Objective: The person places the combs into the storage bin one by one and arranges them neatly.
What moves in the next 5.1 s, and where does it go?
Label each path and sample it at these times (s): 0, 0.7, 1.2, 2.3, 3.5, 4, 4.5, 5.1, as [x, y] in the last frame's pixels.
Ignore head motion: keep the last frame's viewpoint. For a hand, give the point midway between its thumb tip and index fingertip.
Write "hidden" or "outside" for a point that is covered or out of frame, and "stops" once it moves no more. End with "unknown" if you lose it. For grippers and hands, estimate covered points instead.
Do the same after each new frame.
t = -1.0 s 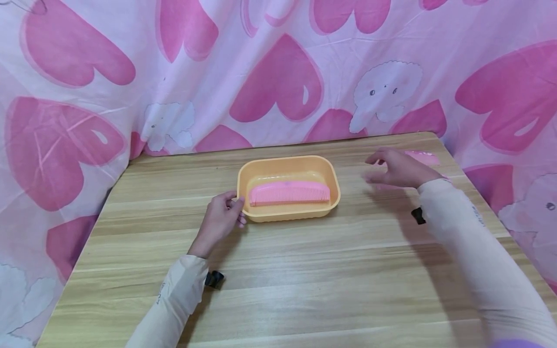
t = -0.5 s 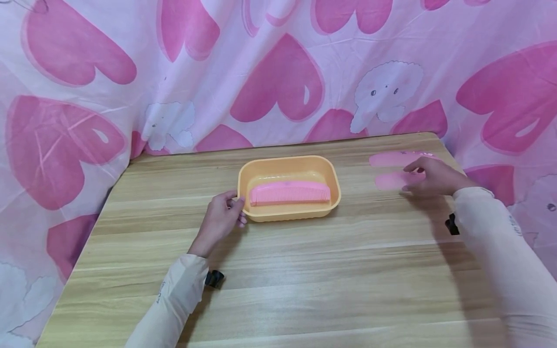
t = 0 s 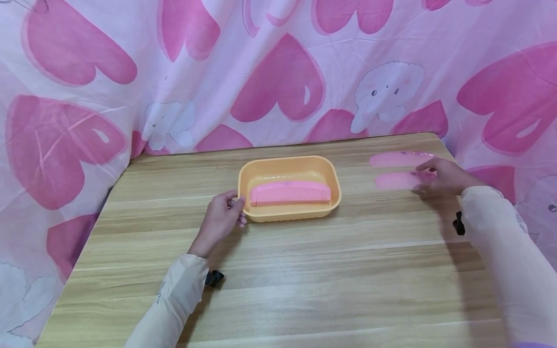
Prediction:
pink comb: [409, 181] [406, 182] [404, 182] [391, 179] [304, 171] [291, 183] [291, 191] [292, 192]
right hand: [419, 180] [418, 185] [415, 188] [398, 183] [316, 175] [300, 186] [299, 192] [306, 178]

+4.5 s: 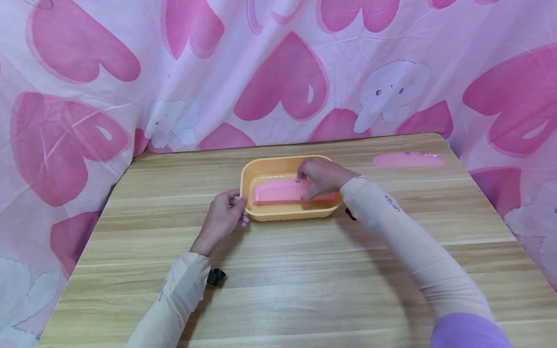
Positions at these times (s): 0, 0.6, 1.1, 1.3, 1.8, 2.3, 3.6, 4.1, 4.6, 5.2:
pink comb: [408, 159] [408, 159] [408, 159] [408, 159] [404, 159] [404, 159] [389, 180] [384, 184] [381, 185] [364, 165]
right hand: [302, 191] [309, 178] [352, 161] [371, 162] [407, 161] [412, 161] [397, 182] [392, 188] [389, 190] [372, 169]

